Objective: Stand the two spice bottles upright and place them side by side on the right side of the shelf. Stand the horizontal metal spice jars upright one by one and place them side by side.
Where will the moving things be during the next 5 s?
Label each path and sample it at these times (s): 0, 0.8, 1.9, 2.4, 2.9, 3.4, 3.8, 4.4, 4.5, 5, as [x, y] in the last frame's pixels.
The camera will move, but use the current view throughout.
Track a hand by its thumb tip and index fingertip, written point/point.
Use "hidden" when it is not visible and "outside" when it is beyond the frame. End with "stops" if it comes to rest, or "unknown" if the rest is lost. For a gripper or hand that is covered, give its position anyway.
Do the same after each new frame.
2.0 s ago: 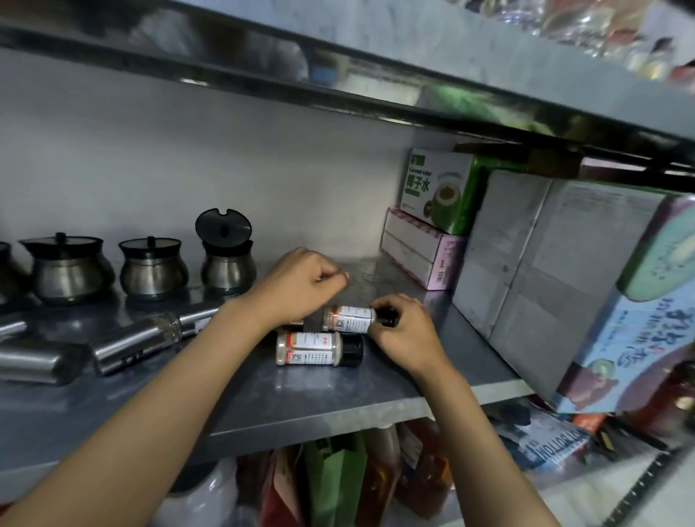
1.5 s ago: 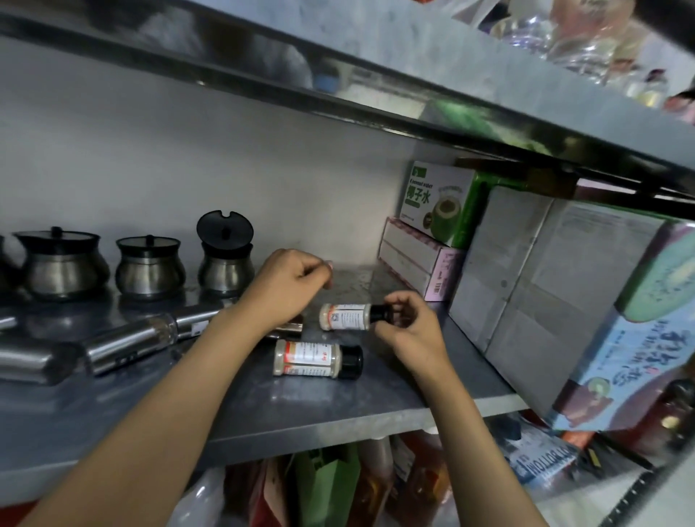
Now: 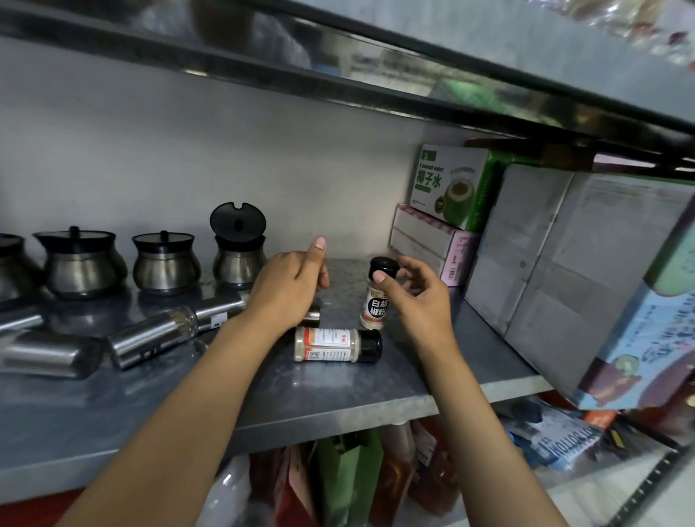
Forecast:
white pepper bottle with black cap: [377, 293] [388, 360] stops
black pepper bottle with black cap: [338, 346] [339, 344] [358, 316] [357, 322] [353, 322] [347, 310] [350, 303] [340, 323] stops
steel spice jar with faint lettering: [309, 315] [309, 315] [309, 315] [309, 315] [309, 315] [309, 315] [309, 315] [309, 315] [309, 315] [279, 318]
left hand: [319, 234]/[326, 284] [313, 275]/[312, 318] [314, 303]/[323, 292] [313, 306]/[323, 294] [312, 309]/[322, 297] [310, 311]/[320, 299] [310, 312]/[317, 299] [230, 287]/[252, 275] [220, 287]/[244, 274] [211, 301]/[241, 282]
right hand: [378, 275]/[396, 257] [365, 361]/[361, 325] [358, 292]/[352, 276] [349, 291]/[373, 289] [358, 298]/[369, 287] [342, 274]/[357, 264] [344, 269]/[360, 263] [320, 273]/[319, 273] [312, 300]/[308, 291] [307, 323]/[301, 304]

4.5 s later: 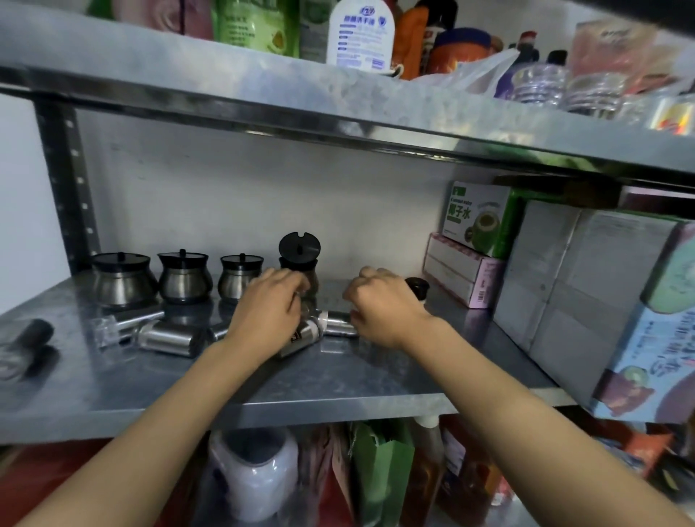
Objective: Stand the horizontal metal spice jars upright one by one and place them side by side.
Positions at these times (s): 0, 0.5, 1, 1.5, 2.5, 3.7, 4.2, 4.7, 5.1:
steel spice jar with faint lettering: [337, 324] [323, 319] [322, 318] [323, 308] [331, 308] [335, 317] [339, 319] [344, 319] [344, 320]
left hand: [290, 295]/[306, 287] [283, 305]/[304, 292] [276, 302]/[296, 296] [295, 310]/[306, 309] [304, 331]/[308, 317] [314, 327]/[314, 313] [309, 328]/[315, 311] stops
right hand: [357, 308]/[354, 301] [352, 328]/[347, 314] [361, 327]/[351, 316] [359, 298]/[340, 290] [337, 293]/[341, 297] [342, 293]/[349, 285] [357, 301]/[350, 291] [354, 300]/[353, 288] [348, 292]/[357, 287]

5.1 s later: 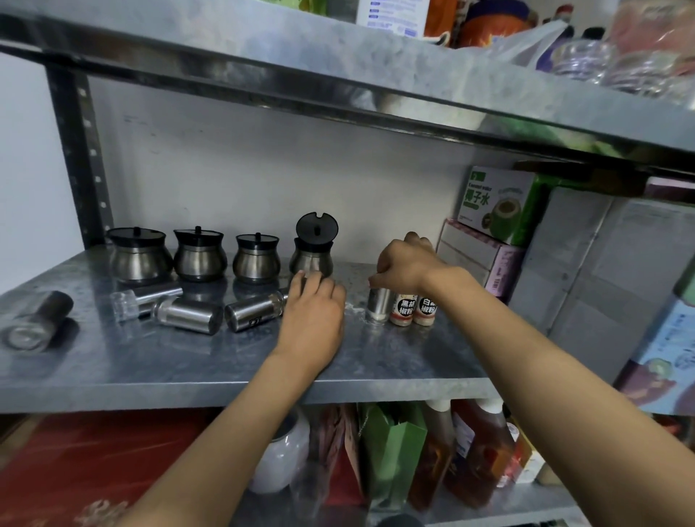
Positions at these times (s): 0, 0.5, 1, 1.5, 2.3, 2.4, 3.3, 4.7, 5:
steel spice jar with black label: [319, 316] [319, 316] [319, 316] [303, 320] [341, 297] [345, 295] stops
left hand: [329, 314]/[333, 296] [331, 312]/[333, 297] [277, 303]/[302, 278] [268, 327]/[285, 313] [294, 291]/[311, 289] [305, 288]/[321, 286] [307, 294]/[323, 287] [303, 294]/[313, 277] [305, 293]/[314, 273]
right hand: [368, 275]/[376, 270] [377, 284]/[366, 268] [355, 294]/[339, 273] [314, 328]/[282, 311] [338, 303]/[326, 283] [347, 293]/[335, 278] [340, 272]/[357, 270] [354, 282]/[350, 268] [358, 279]/[349, 265]

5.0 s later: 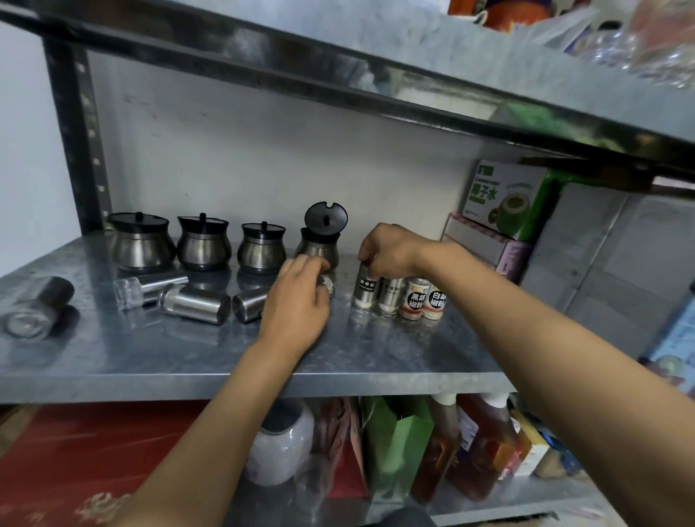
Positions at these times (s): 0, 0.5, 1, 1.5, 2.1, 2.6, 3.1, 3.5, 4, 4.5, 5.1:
steel spice jar with white sticker: [327, 286] [327, 286] [275, 292] [287, 274] [312, 280] [323, 283] [328, 281] [339, 284] stops
left hand: [316, 285]/[325, 265] [274, 277]/[275, 246] [266, 285]/[274, 264] [256, 284]/[261, 262] [269, 286]/[271, 274] [268, 291]/[275, 277] [283, 290]/[285, 270] [296, 283]/[292, 261] [301, 288]/[303, 258] [297, 285]/[295, 264] [300, 277]/[298, 264]
right hand: [369, 271]/[359, 257] [347, 262]/[326, 253] [297, 293]/[287, 288] [306, 279]/[301, 274] [314, 261]/[316, 260] [332, 270]/[318, 257] [318, 259]/[338, 256] [339, 267]/[335, 261] [333, 266]/[340, 262] [333, 256]/[345, 257] [340, 267]/[340, 260]

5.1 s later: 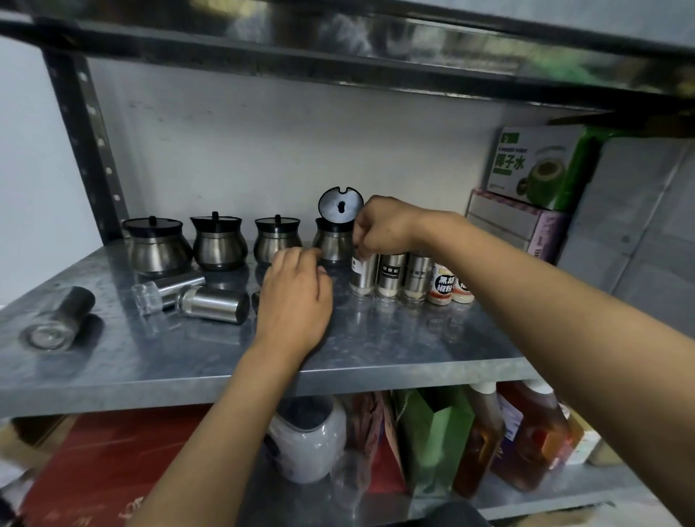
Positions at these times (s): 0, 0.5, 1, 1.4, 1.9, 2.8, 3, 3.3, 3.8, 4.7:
steel spice jar with white sticker: [364, 273] [362, 272] [348, 271] stops
steel spice jar with black label: [283, 290] [283, 290] [283, 290] [283, 290] [256, 302] [312, 269] [318, 267] [323, 270] [329, 271] [305, 277]
left hand: [318, 267]/[315, 255] [317, 265]/[314, 258] [274, 250]/[291, 243] [233, 264]/[249, 257] [218, 262]/[230, 256] [288, 263]/[287, 266] [295, 266]/[295, 269] [300, 270]/[296, 276] [303, 277]/[302, 273] [176, 318]/[185, 287]
right hand: [360, 254]/[359, 247] [367, 250]/[347, 249] [339, 244]/[319, 236] [302, 279]/[277, 271] [280, 309]/[270, 290] [330, 258]/[309, 248] [329, 258]/[308, 244] [326, 259]/[320, 252] [327, 262]/[332, 254] [231, 326]/[232, 292]

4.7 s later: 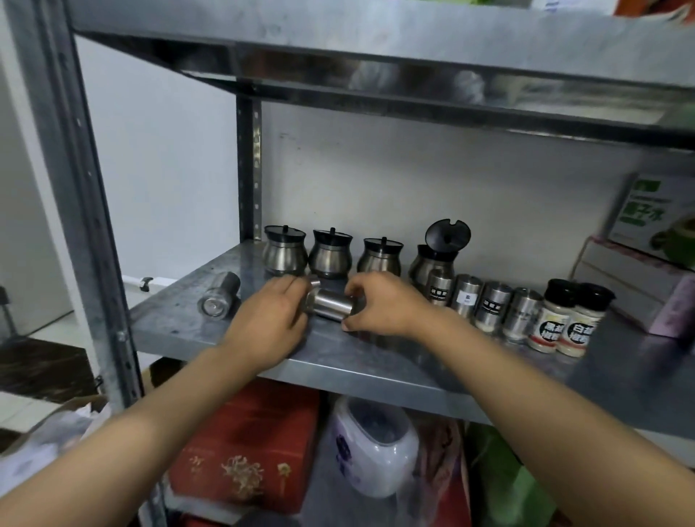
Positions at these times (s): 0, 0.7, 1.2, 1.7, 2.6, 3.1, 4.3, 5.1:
plain steel spice jar: [331, 304] [374, 299] [404, 294] [397, 296] [408, 296] stops
left hand: [302, 311]/[310, 288] [341, 288]/[353, 276] [359, 284]/[369, 279] [359, 284]/[361, 284] [364, 284]/[363, 287] [360, 282]/[360, 279] [375, 288]/[375, 266] [365, 284]/[365, 272]
right hand: [340, 327]/[343, 299] [401, 305]/[384, 281] [424, 281]/[400, 272] [438, 269]/[403, 267] [402, 284]/[410, 276] [393, 269]/[415, 268] [398, 274]/[407, 270] [402, 267]/[407, 268]

